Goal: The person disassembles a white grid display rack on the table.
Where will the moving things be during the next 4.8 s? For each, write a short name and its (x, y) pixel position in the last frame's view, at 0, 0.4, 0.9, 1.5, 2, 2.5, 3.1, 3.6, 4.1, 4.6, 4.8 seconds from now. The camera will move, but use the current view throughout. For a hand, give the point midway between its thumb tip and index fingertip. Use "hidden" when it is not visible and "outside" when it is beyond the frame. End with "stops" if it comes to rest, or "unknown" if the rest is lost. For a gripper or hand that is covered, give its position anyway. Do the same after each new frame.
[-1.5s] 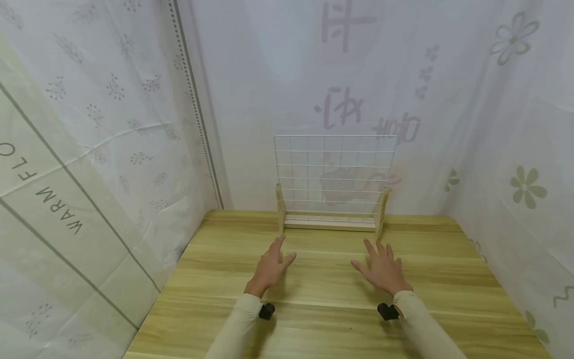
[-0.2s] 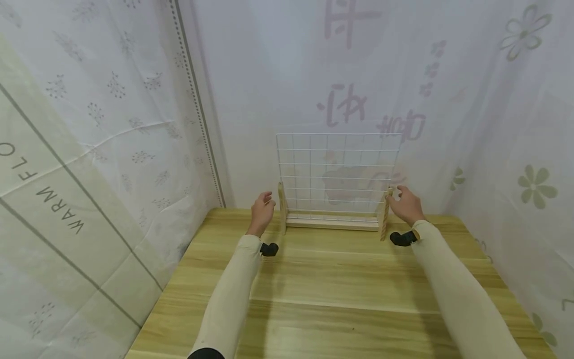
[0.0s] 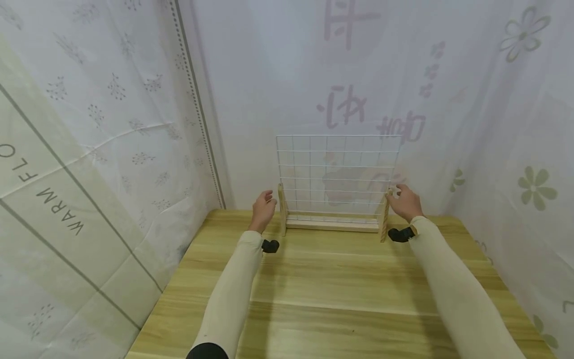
white wire grid panel: (335, 177) (336, 179) (335, 182) (327, 192) (323, 198) (320, 203) stops
wooden rack stand: (333, 222) (333, 223) (332, 226) (327, 235) (323, 239) (320, 245) stops
left hand: (268, 194) (274, 187) (271, 188) (268, 208) (265, 219) (263, 230) (262, 238) stops
right hand: (388, 189) (386, 190) (385, 193) (380, 195) (375, 194) (367, 193) (354, 202) (331, 213) (326, 208) stops

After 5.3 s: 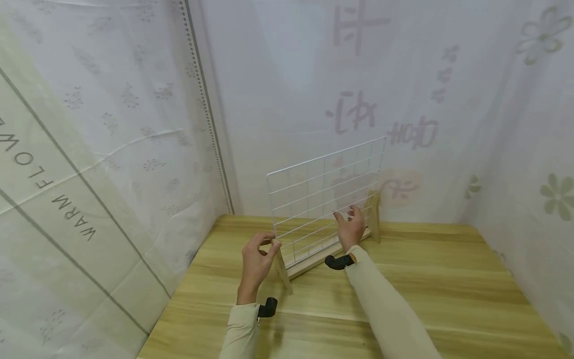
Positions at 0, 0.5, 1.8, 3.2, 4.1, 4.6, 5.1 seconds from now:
white wire grid panel: (327, 205) (323, 200) (326, 162) (352, 176) (367, 219) (387, 245) (398, 266)
right hand: (337, 209) (336, 203) (341, 171) (371, 184) (393, 214) (401, 231) (410, 246)

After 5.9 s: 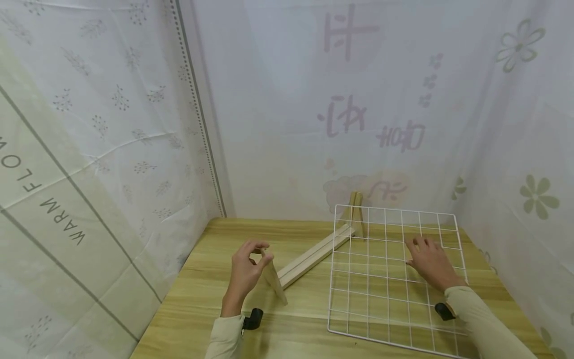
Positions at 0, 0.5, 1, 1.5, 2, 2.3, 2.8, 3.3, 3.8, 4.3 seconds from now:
white wire grid panel: (396, 274) (397, 277) (396, 281) (397, 285) (394, 286) (392, 287) stops
left hand: (265, 253) (265, 262) (267, 271) (273, 280) (275, 282) (278, 285) (288, 291) (296, 295) (304, 298) (308, 299)
right hand: (403, 254) (404, 259) (403, 264) (402, 266) (399, 268) (395, 269) stops

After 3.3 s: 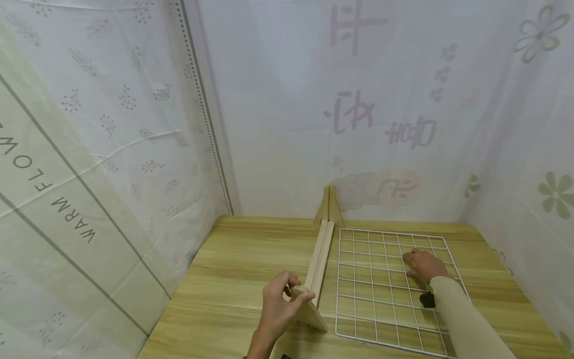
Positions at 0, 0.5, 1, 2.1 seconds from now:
left hand: (302, 294) (310, 297) stops

